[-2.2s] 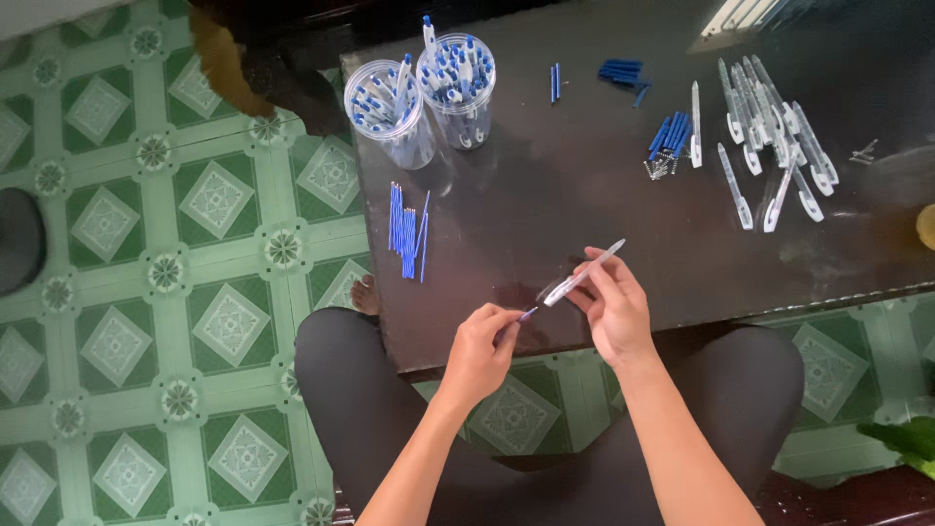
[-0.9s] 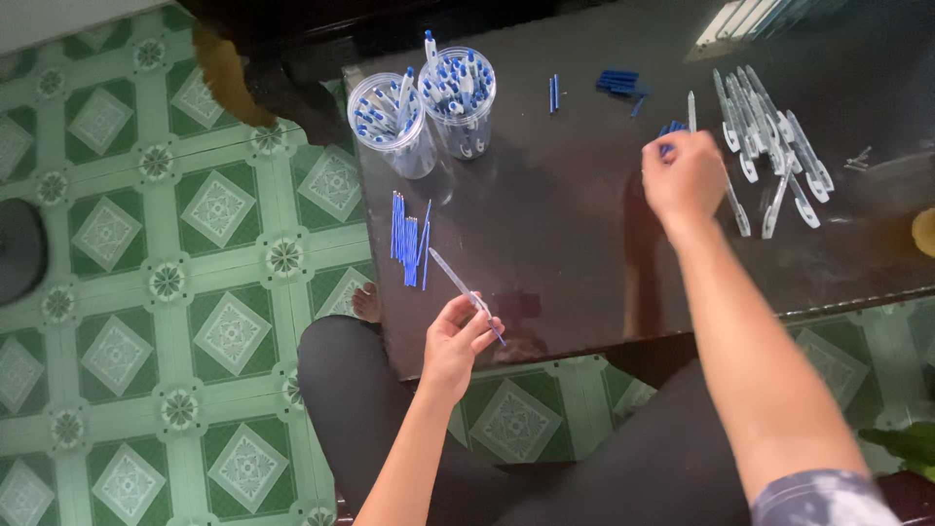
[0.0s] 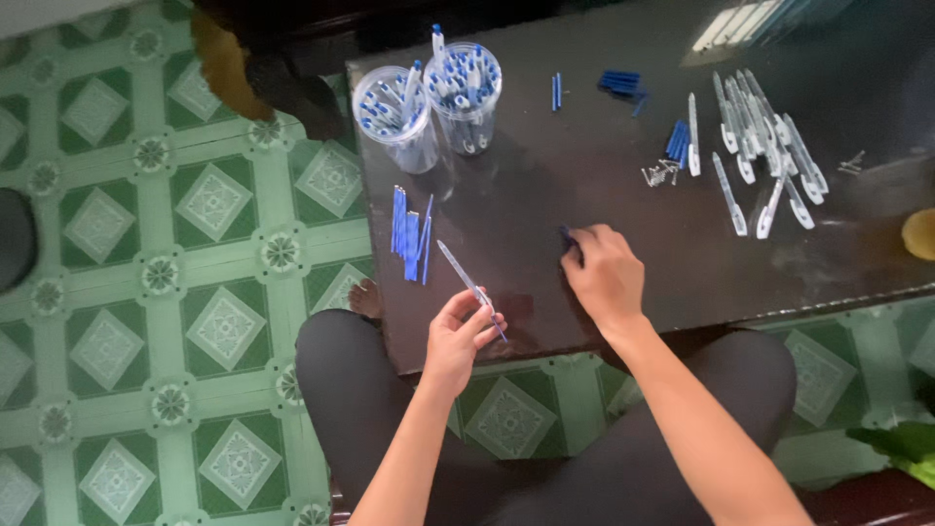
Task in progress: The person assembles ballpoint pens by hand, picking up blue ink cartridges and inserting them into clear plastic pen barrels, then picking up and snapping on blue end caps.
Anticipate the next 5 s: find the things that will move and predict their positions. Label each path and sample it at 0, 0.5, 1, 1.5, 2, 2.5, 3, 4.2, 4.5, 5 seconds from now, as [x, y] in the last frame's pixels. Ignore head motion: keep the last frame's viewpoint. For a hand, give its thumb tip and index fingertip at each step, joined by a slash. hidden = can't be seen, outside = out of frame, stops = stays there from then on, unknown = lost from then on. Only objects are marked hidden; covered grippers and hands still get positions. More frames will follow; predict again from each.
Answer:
clear pen barrel: [466, 276] [470, 276] [462, 277] [459, 263] [468, 258] [478, 258] [506, 292] [498, 288] [495, 284] [387, 118]
blue ink cartridge: [486, 310] [491, 311] [488, 310] [490, 291] [500, 286] [506, 287] hidden hidden hidden hidden
blue end cap: [570, 243] [597, 269] [557, 316] [540, 315] [545, 320] [536, 319] [542, 320] hidden hidden hidden
left hand: [489, 307]/[485, 290] [494, 307]/[489, 289] [486, 306]/[482, 288] [490, 287]/[482, 271] [501, 283]/[492, 266] [509, 283]/[501, 268] [539, 317]/[533, 303] [531, 308]/[526, 296] [526, 303]/[523, 290] [378, 104]/[383, 117]
right hand: [575, 249]/[573, 240] [606, 280]/[605, 253] [556, 327]/[558, 298] [547, 321]/[550, 312] [548, 326]/[538, 305] [545, 328]/[532, 310] [549, 322]/[556, 315] [538, 311]/[532, 332] [536, 310]/[530, 333] [544, 306]/[535, 318]

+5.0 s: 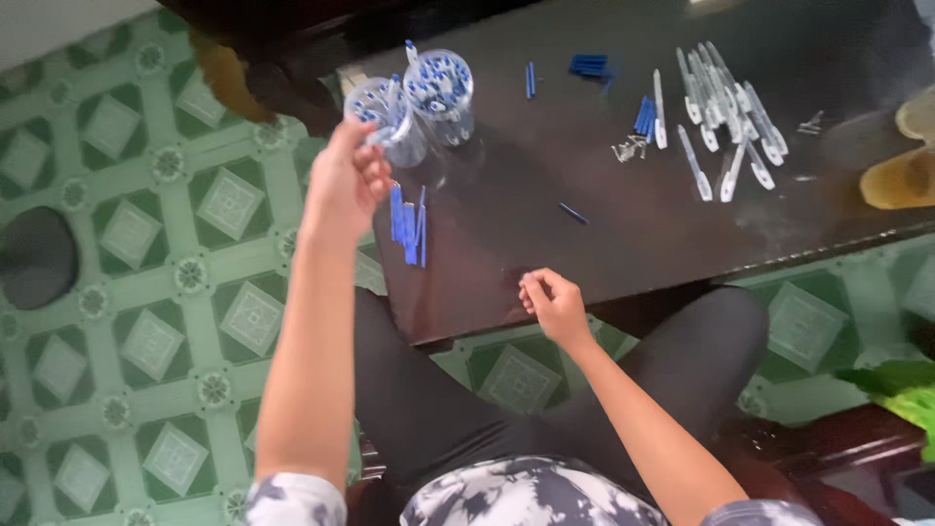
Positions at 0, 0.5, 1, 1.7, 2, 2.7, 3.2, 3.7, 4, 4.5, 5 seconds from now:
clear pen barrel: [694, 164] [688, 160] [627, 286] [675, 174] [580, 284] [572, 287] [547, 296] [570, 282] [557, 288] [548, 292] [485, 290]
blue ink cartridge: hidden hidden hidden [491, 296] [513, 299] [515, 303] [510, 307] [518, 316] [516, 317] [519, 318] [504, 339]
left hand: [365, 123]/[371, 132] [374, 141]/[367, 129] [428, 234]/[423, 234] [486, 289]/[494, 279] [506, 309]/[512, 299] [512, 312]/[515, 301] [517, 309]/[519, 296] [513, 326]/[517, 317] [514, 324]/[517, 316] [518, 326]/[518, 309] [500, 314]/[497, 301]
right hand: [529, 279]/[522, 290] [676, 169]/[694, 158] [631, 284]/[635, 268] [648, 183]/[653, 188] [544, 291]/[541, 276] [535, 288]/[534, 284] [514, 310]/[517, 299] [577, 278]/[571, 267] [564, 283]/[558, 272] [550, 286]/[546, 279] [535, 252]/[538, 248]

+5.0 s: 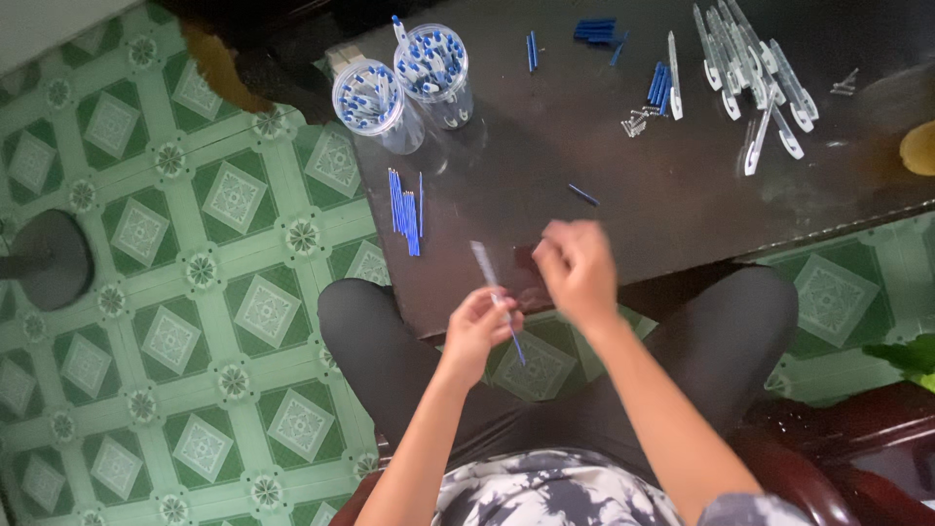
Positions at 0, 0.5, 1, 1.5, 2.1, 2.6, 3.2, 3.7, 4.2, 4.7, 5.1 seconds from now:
blue end cap: [583, 194] [534, 268] [506, 302] [508, 303] [508, 306] [514, 307] [507, 304] hidden hidden hidden hidden
clear pen barrel: [491, 281] [411, 262] [417, 265] [416, 266] [417, 266] [468, 279] [475, 275] [339, 124] hidden hidden hidden
blue ink cartridge: [511, 330] [455, 275] [462, 284] [462, 286] [463, 285] hidden hidden hidden hidden hidden hidden
clear pen barrel: [758, 139] [758, 139] [758, 139] [758, 139] [758, 139] [758, 139] [758, 139] [758, 139] [769, 135] [730, 207] [615, 203]
blue ink cartridge: [422, 205] [422, 205] [422, 205] [422, 205] [422, 205] [422, 205] [422, 205] [422, 205] [422, 205] [425, 190] [520, 266]
left hand: [507, 305]/[504, 290] [429, 265]/[425, 256] [438, 272]/[435, 263] [437, 273]/[434, 264] [437, 272]/[435, 263] [489, 288]/[485, 280] [495, 286]/[496, 279] [336, 124]/[342, 117] [395, 137]/[378, 160] [423, 198]/[421, 200] [512, 273]/[520, 273]
right hand: [542, 240]/[545, 236] [538, 275]/[537, 271] [515, 308]/[513, 306] [515, 308]/[513, 305] [516, 311]/[513, 310] [509, 308]/[510, 304] [511, 304]/[509, 309] [549, 304]/[546, 305] [745, 136]/[776, 141] [713, 219]/[716, 208] [585, 207]/[586, 214]

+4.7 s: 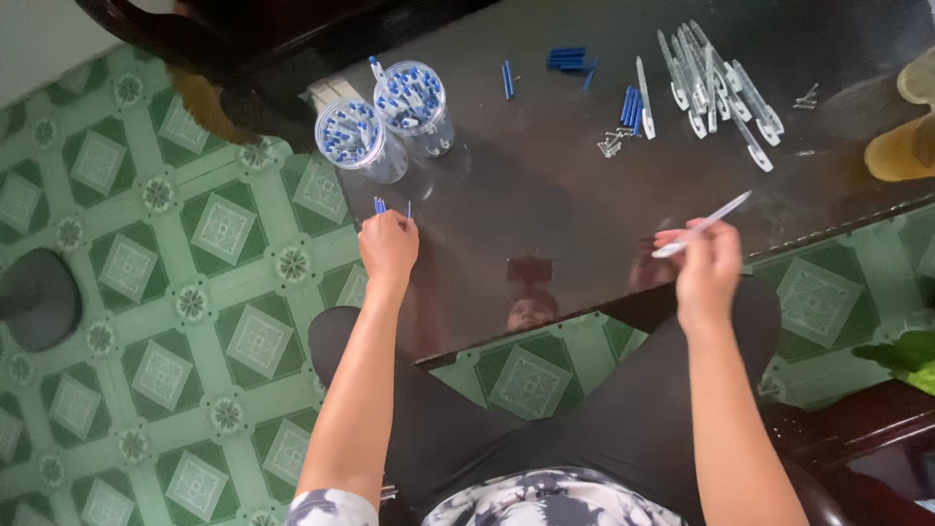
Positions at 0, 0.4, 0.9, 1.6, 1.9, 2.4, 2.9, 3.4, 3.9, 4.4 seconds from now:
clear pen barrel: [703, 224] [594, 223] [600, 56] [564, 274] [556, 306] [586, 254] [618, 198] [569, 294] [561, 295] [548, 305]
blue ink cartridge: [409, 216] [506, 288] [496, 292] [498, 301] [501, 306] [482, 321] [489, 321] [513, 328] stops
blue end cap: hidden hidden hidden [537, 279] [541, 316] [631, 154] hidden hidden hidden hidden
left hand: [408, 225]/[406, 227] [498, 295]/[506, 294] [491, 300]/[496, 298] [497, 293]/[501, 288] [497, 308]/[506, 298] [480, 316]/[485, 309] [489, 319]/[493, 310] [512, 332]/[518, 323] stops
right hand: [688, 234]/[691, 224] [566, 227]/[567, 234] [586, 78]/[603, 78] [535, 290]/[535, 272] [534, 324]/[529, 323] [612, 158]/[616, 147] [578, 204]/[586, 201] [539, 297]/[532, 288] [532, 300]/[525, 292] [525, 317]/[518, 306]

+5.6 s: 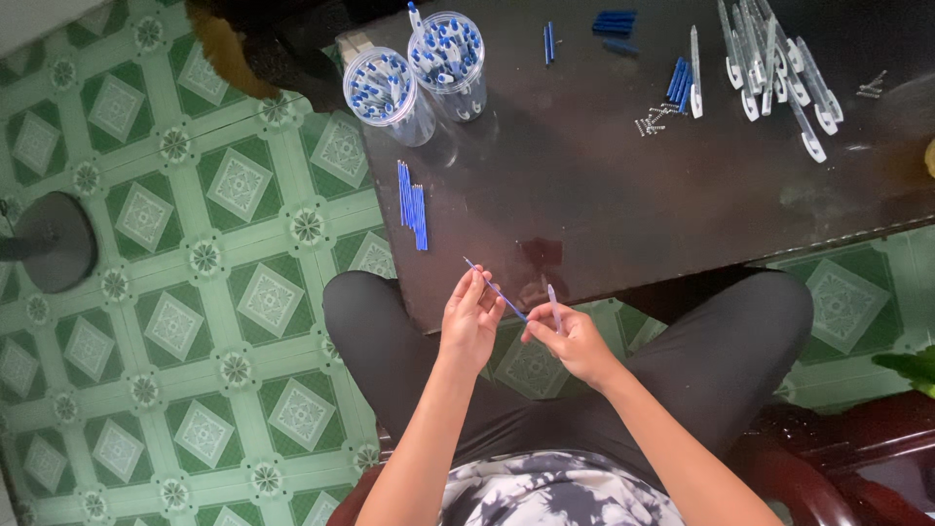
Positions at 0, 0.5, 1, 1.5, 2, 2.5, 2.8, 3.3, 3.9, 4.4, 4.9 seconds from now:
clear pen barrel: [557, 313] [561, 314] [562, 316] [606, 265] [599, 268] [583, 279] [575, 286] [567, 294] stops
blue ink cartridge: [494, 288] [504, 292] [518, 284] [533, 312] [546, 306] [552, 303] hidden hidden hidden hidden hidden
left hand: [478, 274]/[481, 267] [495, 283]/[499, 279] [532, 306]/[529, 293] [526, 327]/[527, 319] [523, 327]/[528, 320] [525, 326]/[531, 314] [521, 327]/[529, 310] [528, 329]/[531, 314] [520, 345]/[536, 307] [534, 325]/[533, 309] [537, 324]/[535, 312]
right hand: [529, 325]/[527, 319] [521, 322]/[526, 315] [529, 323]/[539, 317] [606, 266]/[601, 254] [599, 269]/[595, 257] [579, 281]/[576, 270] [573, 284]/[571, 280] [561, 292]/[562, 292] [564, 286]/[568, 295] [569, 283]/[573, 291] [558, 291]/[564, 293]

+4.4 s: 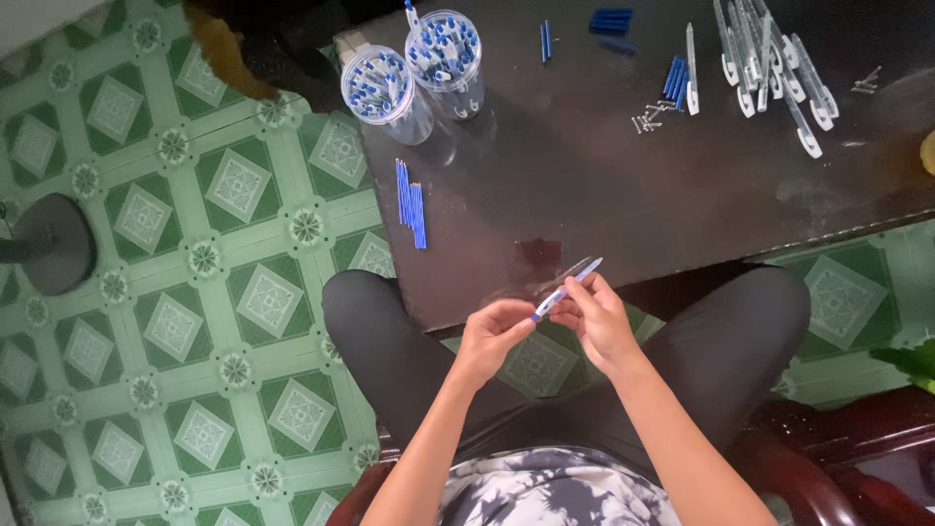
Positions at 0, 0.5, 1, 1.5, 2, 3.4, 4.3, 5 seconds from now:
clear pen barrel: [567, 289] [563, 287] [339, 97] hidden hidden hidden hidden hidden
blue end cap: [535, 319] [530, 315] [297, 104] hidden hidden hidden hidden hidden
clear pen barrel: [691, 69] [691, 69] [691, 69] [691, 69] [746, 88] [595, 243] [566, 284] [561, 282]
blue ink cartridge: hidden hidden hidden hidden hidden [534, 280] [531, 297] [473, 279]
pair of blue ink cartridges: hidden hidden hidden hidden [419, 198] [452, 217] stops
left hand: [533, 320]/[533, 304] [537, 319]/[535, 307] [309, 95]/[320, 91] [398, 115]/[396, 120] [427, 212]/[421, 218] [527, 294]/[532, 281] [525, 306]/[528, 286] [463, 274]/[464, 265]
right hand: [569, 278]/[572, 286] [557, 286]/[564, 288] [624, 267]/[617, 268] [708, 95]/[712, 91] [755, 129]/[764, 122] [570, 248]/[562, 240] [539, 288]/[537, 283] [585, 274]/[578, 266]

